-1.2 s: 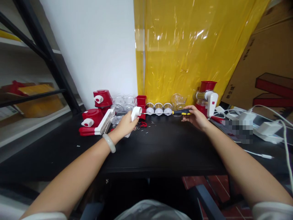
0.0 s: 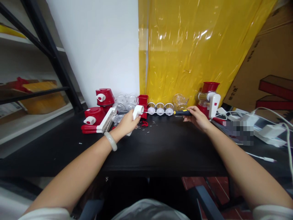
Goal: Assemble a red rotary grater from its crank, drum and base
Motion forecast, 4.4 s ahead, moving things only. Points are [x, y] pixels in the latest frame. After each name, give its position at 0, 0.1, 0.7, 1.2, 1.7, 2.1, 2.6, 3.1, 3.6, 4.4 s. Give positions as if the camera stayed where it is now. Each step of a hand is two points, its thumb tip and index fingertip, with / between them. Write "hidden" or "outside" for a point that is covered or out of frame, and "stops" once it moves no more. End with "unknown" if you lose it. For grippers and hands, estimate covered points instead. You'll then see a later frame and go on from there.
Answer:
right hand: [188, 110]/[188, 110] [189, 110]/[188, 110] [188, 112]/[187, 110] [187, 111]/[186, 110] [188, 112]/[188, 108] [187, 111]/[186, 109] [189, 109]/[184, 111] [182, 106]/[185, 103] [186, 101]/[185, 107] [190, 101]/[184, 107]

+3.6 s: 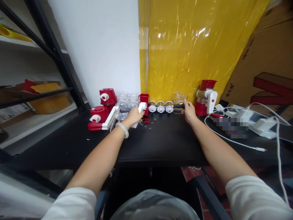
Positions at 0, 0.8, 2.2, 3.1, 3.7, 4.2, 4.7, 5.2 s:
right hand: [185, 99]/[184, 105] [189, 99]/[184, 104] [183, 105]/[179, 104] [188, 102]/[180, 105] [185, 101]/[183, 106] [186, 104]/[180, 104] [184, 100]/[182, 107] [183, 105]/[179, 106]

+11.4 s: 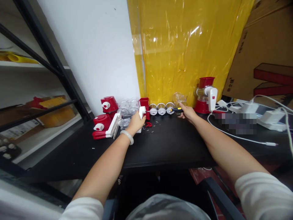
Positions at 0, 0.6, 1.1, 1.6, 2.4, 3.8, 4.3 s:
right hand: [179, 103]/[179, 110] [180, 105]/[181, 105] [180, 103]/[180, 109] [181, 102]/[182, 109] [180, 103]/[181, 107] [183, 106]/[180, 104] [181, 105]/[180, 105]

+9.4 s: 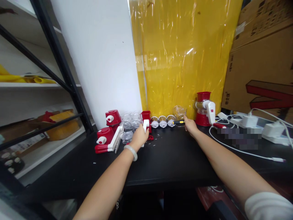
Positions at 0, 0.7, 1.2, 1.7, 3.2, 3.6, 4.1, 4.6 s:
right hand: [183, 116]/[184, 124] [182, 120]/[181, 118] [182, 118]/[181, 118] [183, 117]/[181, 120] [182, 115]/[182, 123] [182, 116]/[182, 125] [178, 120]/[179, 119] [180, 115]/[181, 120]

